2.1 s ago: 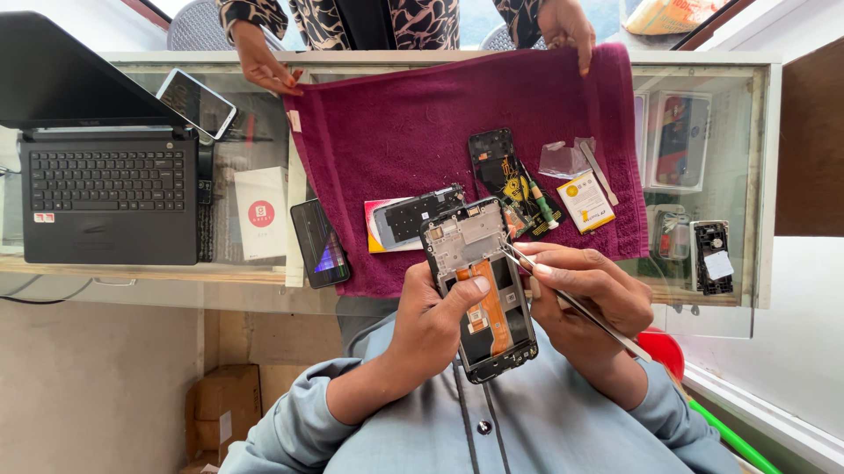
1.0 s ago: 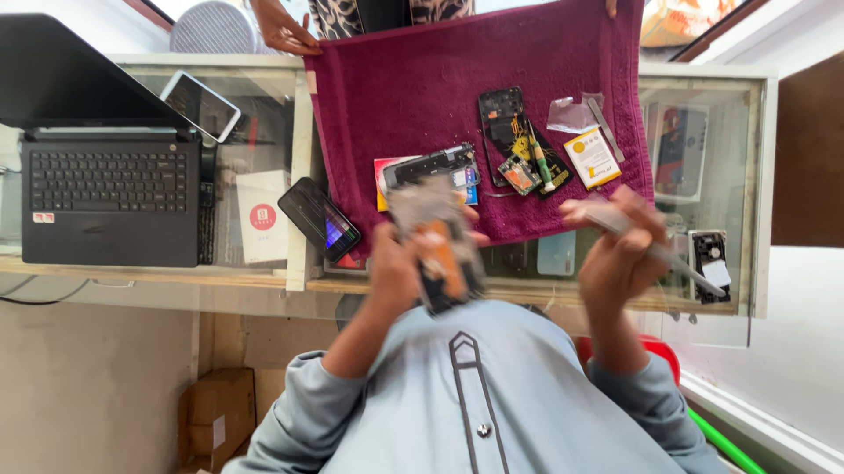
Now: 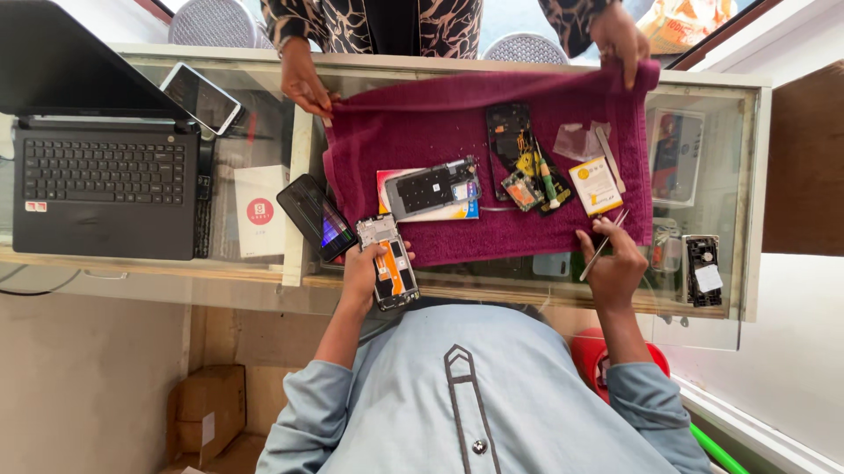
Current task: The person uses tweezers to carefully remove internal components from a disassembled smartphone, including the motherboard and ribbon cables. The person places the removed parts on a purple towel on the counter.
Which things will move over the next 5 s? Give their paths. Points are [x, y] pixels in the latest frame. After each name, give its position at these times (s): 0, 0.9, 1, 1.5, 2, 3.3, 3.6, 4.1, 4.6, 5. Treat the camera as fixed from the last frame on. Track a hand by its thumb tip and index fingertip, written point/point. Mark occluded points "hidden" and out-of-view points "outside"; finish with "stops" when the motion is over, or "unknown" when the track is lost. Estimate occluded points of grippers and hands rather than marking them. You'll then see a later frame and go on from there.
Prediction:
disassembled phone frame with orange ribbon cable: [388, 262] [388, 289] [394, 286] [442, 246] [471, 266] [477, 262] [477, 262] [471, 263] stops
metal tweezers: [603, 245] [609, 297] [620, 296] [597, 297] [552, 299] [562, 286] [562, 287] [553, 290] [542, 296] [542, 293]
purple towel: [488, 165] [504, 189] [508, 190] [503, 181] stops
left hand: [381, 248]/[398, 234] [384, 276]/[401, 262] [391, 272]/[408, 258] [436, 232]/[465, 201] [471, 246]/[485, 232] [479, 249]/[498, 238] [479, 248]/[498, 237] [477, 251]/[499, 234] stops
right hand: [580, 231]/[598, 225] [590, 282]/[604, 278] [605, 275]/[615, 275] [555, 233]/[541, 228] [525, 270]/[542, 254] [531, 252]/[539, 242] [531, 249]/[540, 241] [517, 256]/[527, 242] [510, 254]/[519, 248] [508, 256]/[519, 250]

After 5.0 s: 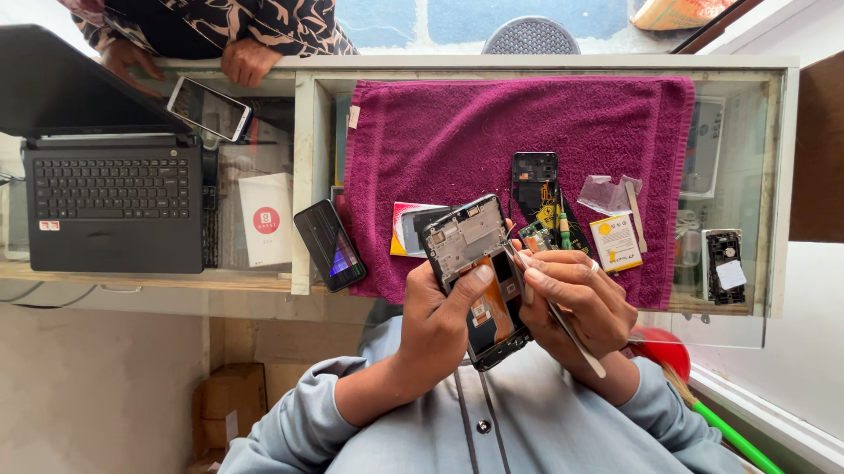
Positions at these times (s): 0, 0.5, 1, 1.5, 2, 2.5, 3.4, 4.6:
disassembled phone frame with orange ribbon cable: [477, 282] [475, 282] [480, 287] [481, 285] [481, 287] [475, 286] [471, 282] [446, 283]
metal tweezers: [557, 312] [547, 315] [561, 316] [556, 318] [559, 319] [548, 318] [546, 317] [566, 338]
left hand: [485, 270]/[504, 252] [488, 271]/[504, 257] [489, 271]/[506, 255] [490, 275]/[507, 256] [487, 277]/[507, 261] [481, 273]/[501, 262] [478, 271]/[496, 256] [437, 268]/[473, 231]
right hand: [520, 275]/[532, 269] [512, 277]/[527, 271] [525, 276]/[539, 275] [524, 273]/[535, 276] [525, 282]/[540, 278] [516, 279]/[529, 278] [514, 275]/[527, 272] [540, 311]/[550, 293]

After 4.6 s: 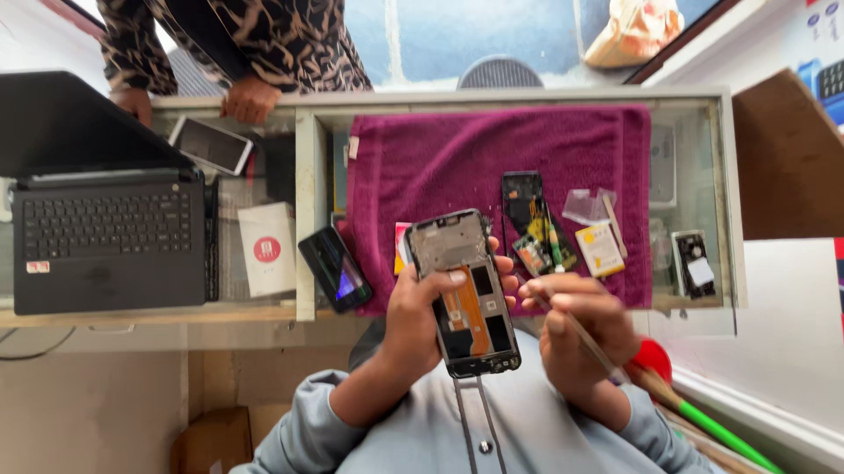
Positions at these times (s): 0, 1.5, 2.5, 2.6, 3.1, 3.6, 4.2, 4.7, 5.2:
disassembled phone frame with orange ribbon cable: [464, 294] [457, 307] [455, 293] [453, 289] [453, 290] [444, 283] [445, 288] [451, 300] [450, 307]
metal tweezers: [583, 336] [540, 337] [583, 302] [575, 275] [586, 294] [550, 330] [523, 331] [533, 342] [533, 355]
left hand: [456, 280]/[485, 244] [455, 290]/[481, 268] [458, 281]/[484, 262] [456, 277]/[480, 259] [453, 275]/[482, 250] [454, 280]/[475, 260] [450, 275]/[466, 272] [454, 285]/[470, 285] [449, 297]/[469, 276]
right hand: [556, 313]/[564, 295] [518, 291]/[525, 280] [546, 271]/[545, 268] [548, 256]/[538, 253] [542, 273]/[560, 264] [497, 292]/[521, 283] [480, 287]/[496, 285] [490, 294]/[511, 299] [487, 303]/[508, 310]

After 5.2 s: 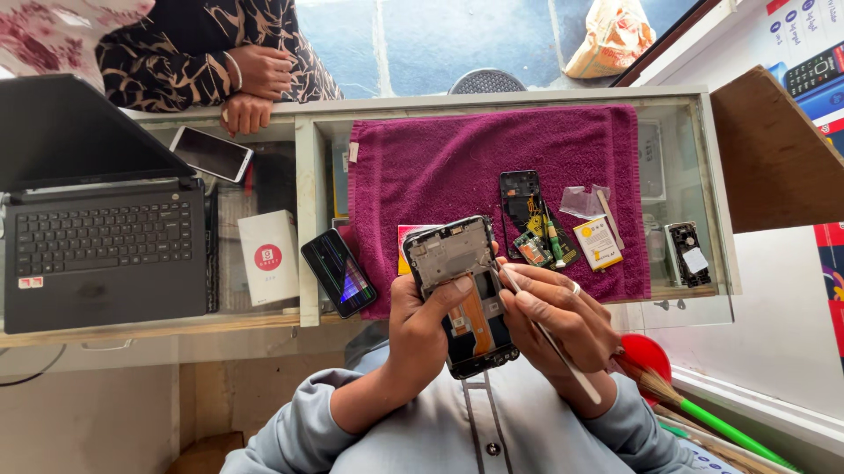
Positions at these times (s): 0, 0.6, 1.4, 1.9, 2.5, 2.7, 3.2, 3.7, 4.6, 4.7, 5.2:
metal tweezers: [550, 336] [551, 337] [538, 335] [540, 338] [534, 335] [541, 331] [539, 336] [544, 333] [549, 327] [550, 323] [562, 314]
left hand: [462, 288]/[480, 266] [467, 281]/[486, 261] [460, 280]/[479, 263] [463, 279]/[483, 265] [464, 277]/[480, 271] [462, 280]/[480, 269] [464, 280]/[485, 262] [465, 281]/[483, 264] [462, 281]/[481, 262] [461, 279]/[478, 262] [460, 278]/[483, 248]
right hand: [501, 290]/[524, 293] [504, 292]/[526, 291] [496, 290]/[516, 292] [498, 289]/[518, 289] [492, 285]/[508, 287] [497, 285]/[519, 291] [498, 288]/[513, 290] [500, 288]/[520, 290] [505, 287]/[530, 289] [507, 289]/[529, 288] [525, 276]/[537, 265]

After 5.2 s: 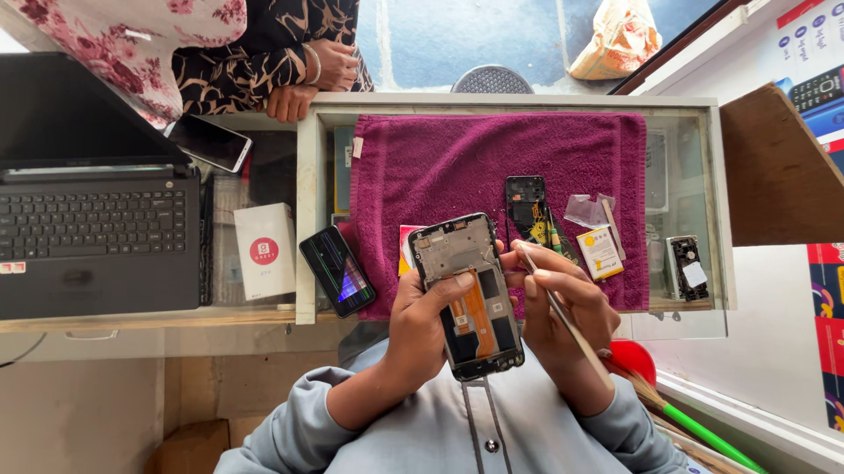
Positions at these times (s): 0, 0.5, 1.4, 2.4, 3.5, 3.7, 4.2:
disassembled phone frame with orange ribbon cable: [468, 296] [467, 293] [470, 307] [498, 298] [476, 290] [478, 285] [482, 283]
metal tweezers: [567, 320] [624, 324] [614, 329] [578, 256] [655, 226] [648, 229] [614, 240]
left hand: [465, 279]/[489, 249] [457, 270]/[490, 239] [461, 274]/[484, 264] [505, 280]/[510, 258] [480, 267]/[483, 250] [481, 263]/[481, 245] [484, 259]/[485, 243]
right hand: [532, 280]/[544, 269] [603, 297]/[579, 271] [575, 309]/[573, 294] [539, 241]/[538, 244] [613, 205]/[622, 201] [607, 207]/[618, 200] [587, 214]/[593, 209]

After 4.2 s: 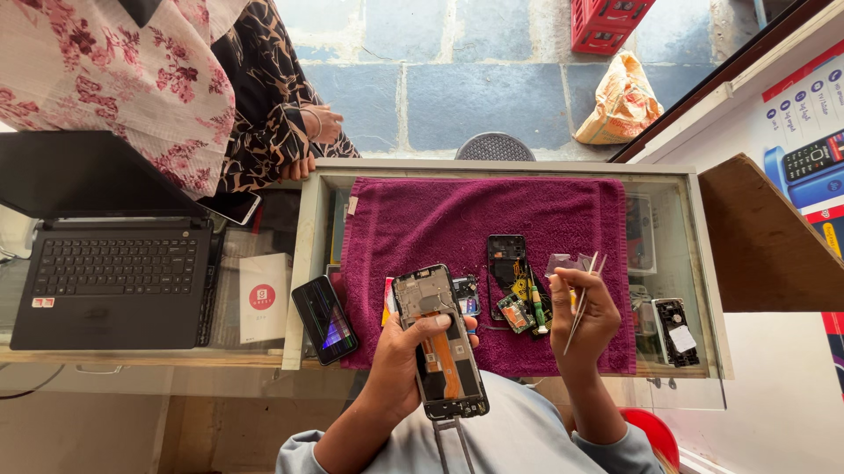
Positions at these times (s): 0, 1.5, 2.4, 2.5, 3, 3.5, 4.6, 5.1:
disassembled phone frame with orange ribbon cable: [442, 342] [431, 339] [418, 361] [405, 365] [381, 360] [367, 354] [369, 315] [383, 315]
metal tweezers: [582, 304] [519, 338] [574, 295] [591, 282] [583, 265] [547, 252] stops
gray and black phone back cover: [464, 294] [464, 294] [464, 294] [464, 294] [464, 294] [464, 294] [464, 294] [437, 302]
left hand: [443, 319]/[449, 303] [441, 335]/[443, 294] [411, 364]/[423, 305] [399, 368]/[409, 310] [370, 344]/[385, 315] [355, 336]/[371, 312] [367, 303]/[350, 288] [380, 304]/[367, 290]
right hand: [556, 278]/[561, 273] [474, 330]/[477, 320] [540, 288]/[550, 281] [547, 280]/[571, 256] [564, 261]/[560, 253] [542, 266]/[551, 258] [511, 284]/[508, 274] [476, 286]/[481, 282]

